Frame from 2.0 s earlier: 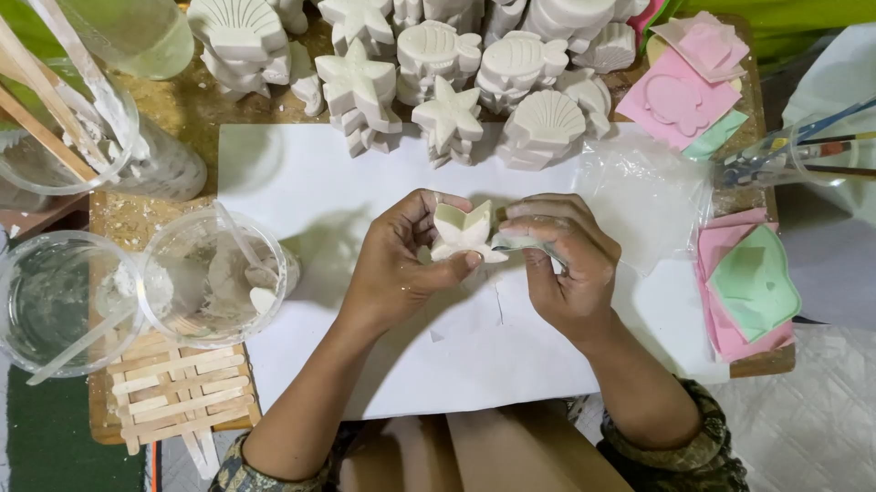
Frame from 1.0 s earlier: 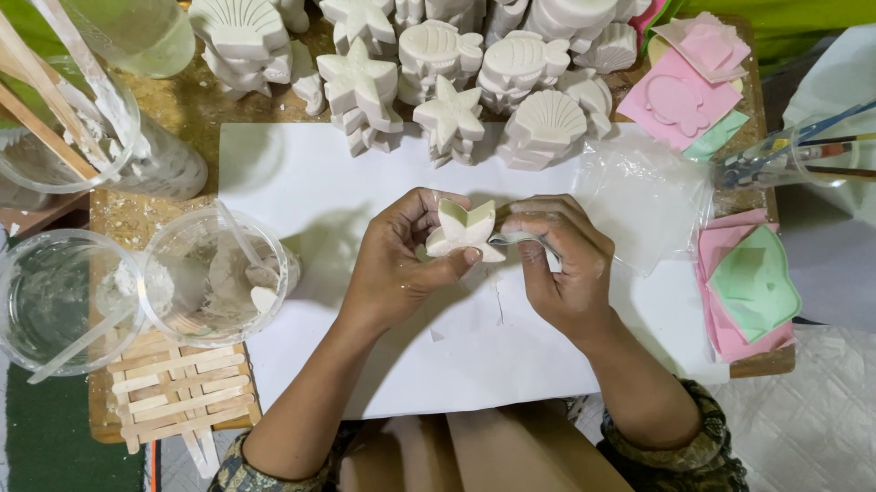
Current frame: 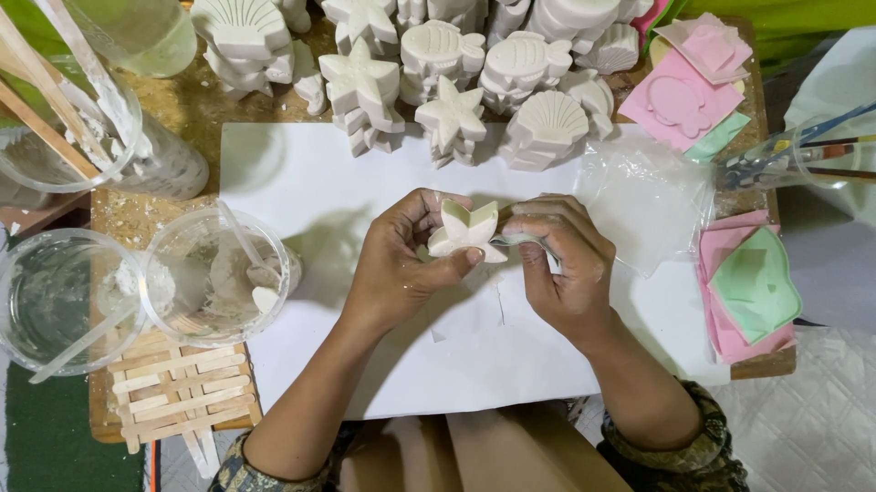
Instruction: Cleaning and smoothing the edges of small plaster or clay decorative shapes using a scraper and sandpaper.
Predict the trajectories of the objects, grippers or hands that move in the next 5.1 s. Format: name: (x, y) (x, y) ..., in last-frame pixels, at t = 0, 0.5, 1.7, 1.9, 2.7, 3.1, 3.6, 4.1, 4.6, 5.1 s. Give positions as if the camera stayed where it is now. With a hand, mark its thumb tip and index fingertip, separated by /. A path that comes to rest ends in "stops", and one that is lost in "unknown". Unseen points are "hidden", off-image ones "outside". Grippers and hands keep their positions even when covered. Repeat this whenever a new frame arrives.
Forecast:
right hand: (523, 228)/(506, 233) (527, 232)/(510, 237) (531, 225)/(516, 232) (532, 222)/(510, 229) (542, 220)/(520, 227) (533, 226)/(513, 232) (538, 218)/(514, 229) (548, 216)/(518, 230) (535, 218)/(510, 224) (543, 211)/(514, 223)

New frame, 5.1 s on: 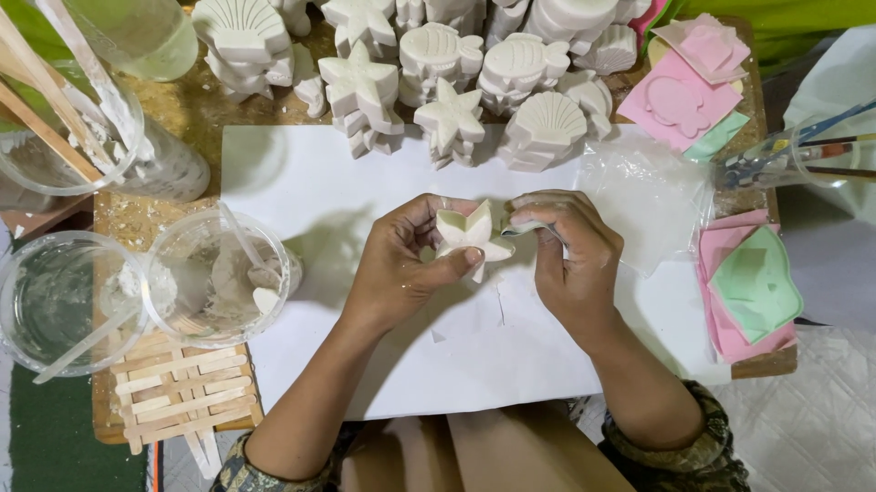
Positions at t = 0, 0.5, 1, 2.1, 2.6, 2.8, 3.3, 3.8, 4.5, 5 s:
white plaster starfish: (469, 235) (460, 225) (472, 235) (463, 213) (455, 196) (459, 188) (442, 179) (472, 204) (493, 213) (489, 208)
small gray sandpaper piece: (527, 225) (544, 218) (531, 223) (520, 228) (546, 215) (515, 227) (537, 237) (506, 258) stops
left hand: (485, 258)/(476, 214) (479, 248)/(458, 211) (489, 259)/(472, 222) (464, 225)/(453, 206) (411, 180)/(442, 178) (401, 185)/(438, 187) (388, 183)/(409, 179) (429, 198)/(441, 195) (420, 198)/(466, 188) (480, 237)/(468, 217)
right hand: (543, 210)/(514, 222) (553, 207)/(530, 206) (540, 209)/(518, 209) (520, 218)/(502, 205) (552, 206)/(534, 189) (521, 207)/(501, 194) (545, 225)/(515, 230) (491, 251)/(530, 178) (494, 241)/(563, 196) (486, 228)/(548, 190)

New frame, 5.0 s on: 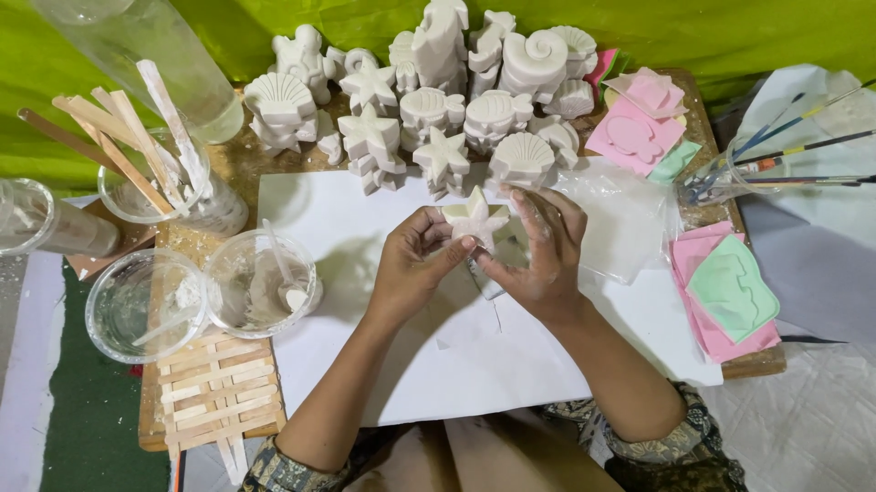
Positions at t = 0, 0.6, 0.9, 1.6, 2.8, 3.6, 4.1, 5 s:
white plaster starfish: (476, 221) (436, 124) (363, 45) (355, 63) (369, 67) stops
small gray sandpaper piece: (493, 271) (493, 271) (493, 271) (493, 271) (493, 271) (493, 271) (503, 267) (523, 247)
left hand: (471, 246)/(460, 232) (398, 209)/(409, 196) (387, 212)/(402, 202) (383, 211)/(398, 203) (385, 208)/(401, 204) (384, 225)/(380, 204) (402, 223)/(398, 207) (477, 235)/(464, 222)
right hand: (471, 233)/(513, 194) (433, 146)/(463, 65) (365, 78)/outside (360, 94)/(349, 2) (372, 52)/outside (535, 220)/(523, 209) (513, 287)/(514, 243) (540, 259)/(535, 261)

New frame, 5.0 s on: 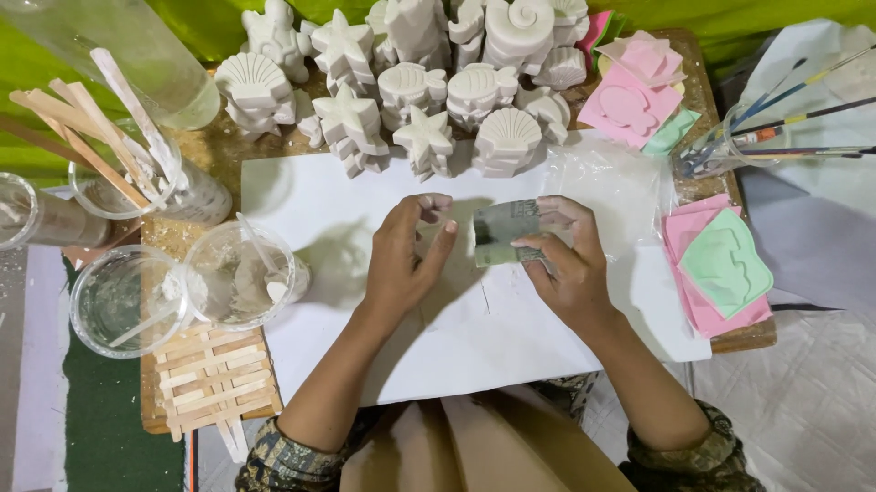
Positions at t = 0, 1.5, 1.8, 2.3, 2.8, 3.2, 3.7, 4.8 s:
small gray sandpaper piece: (508, 231) (654, 300) (636, 294) (643, 296) stops
small white paper square: (450, 273) (446, 275) (448, 269) (448, 274) (439, 271) (437, 271) (419, 276) (403, 275)
left hand: (456, 222)/(444, 208) (428, 268)/(414, 226) (428, 274)/(420, 231) (419, 256)/(428, 245) (416, 266)/(427, 241) (401, 284)/(422, 233) (380, 276)/(377, 258) (360, 288)/(365, 309)
right hand: (525, 242)/(519, 245) (674, 306)/(687, 285) (634, 290)/(635, 276) (499, 307)/(512, 263) (521, 283)/(524, 249) (522, 274)/(527, 244) (470, 301)/(493, 254) (452, 275)/(431, 258)

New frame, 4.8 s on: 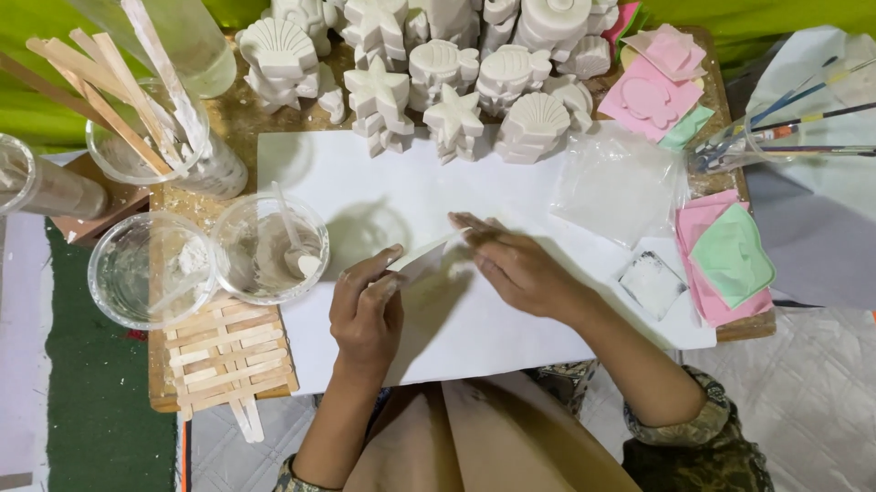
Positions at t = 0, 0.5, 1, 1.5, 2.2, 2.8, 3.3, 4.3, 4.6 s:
small white paper square: (426, 256) (409, 276) (382, 332) (346, 340) (339, 369) (334, 369) stops
left hand: (392, 265)/(399, 285) (388, 281)/(378, 295) (361, 334)/(351, 351) (315, 355)/(305, 339) (325, 388)/(300, 355) (322, 389)/(299, 354) stops
right hand: (476, 257)/(454, 239) (444, 234)/(412, 194) (398, 308)/(375, 276) (471, 308)/(485, 232) (403, 343)/(403, 257) (395, 358)/(368, 303) (419, 356)/(381, 283) (400, 340)/(369, 283) (373, 334)/(355, 313)

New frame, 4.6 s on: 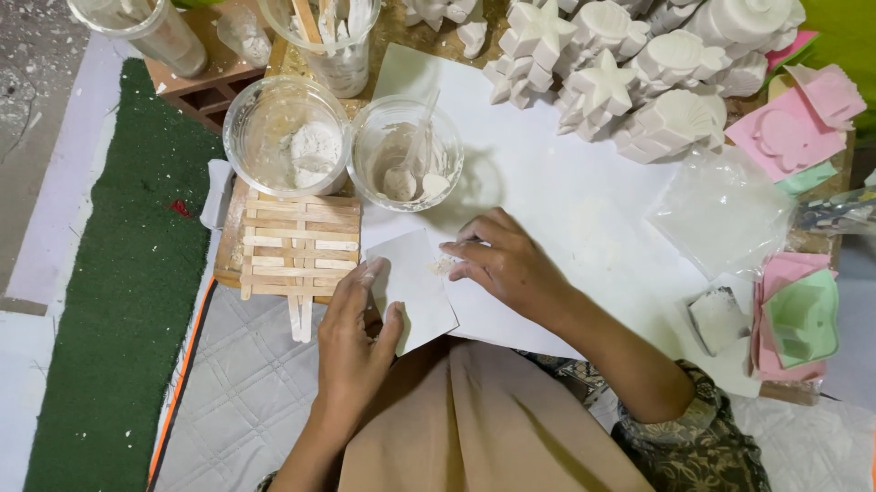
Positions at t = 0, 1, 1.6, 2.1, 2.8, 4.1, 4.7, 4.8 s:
small white paper square: (409, 290) (409, 294) (407, 294) (390, 291) (384, 288) (418, 287) (406, 289) (405, 289)
left hand: (392, 304)/(383, 264) (397, 305)/(379, 262) (388, 306)/(373, 268) (367, 307)/(351, 265) (360, 299)/(354, 261) (394, 302)/(391, 263) (383, 304)/(379, 262) (384, 303)/(379, 261)
right hand: (450, 274)/(442, 248) (442, 275)/(435, 277) (451, 264)/(442, 264) (459, 197)/(448, 171) (461, 214)/(441, 205) (450, 274)/(431, 249) (462, 305)/(443, 261) (449, 305)/(447, 259)

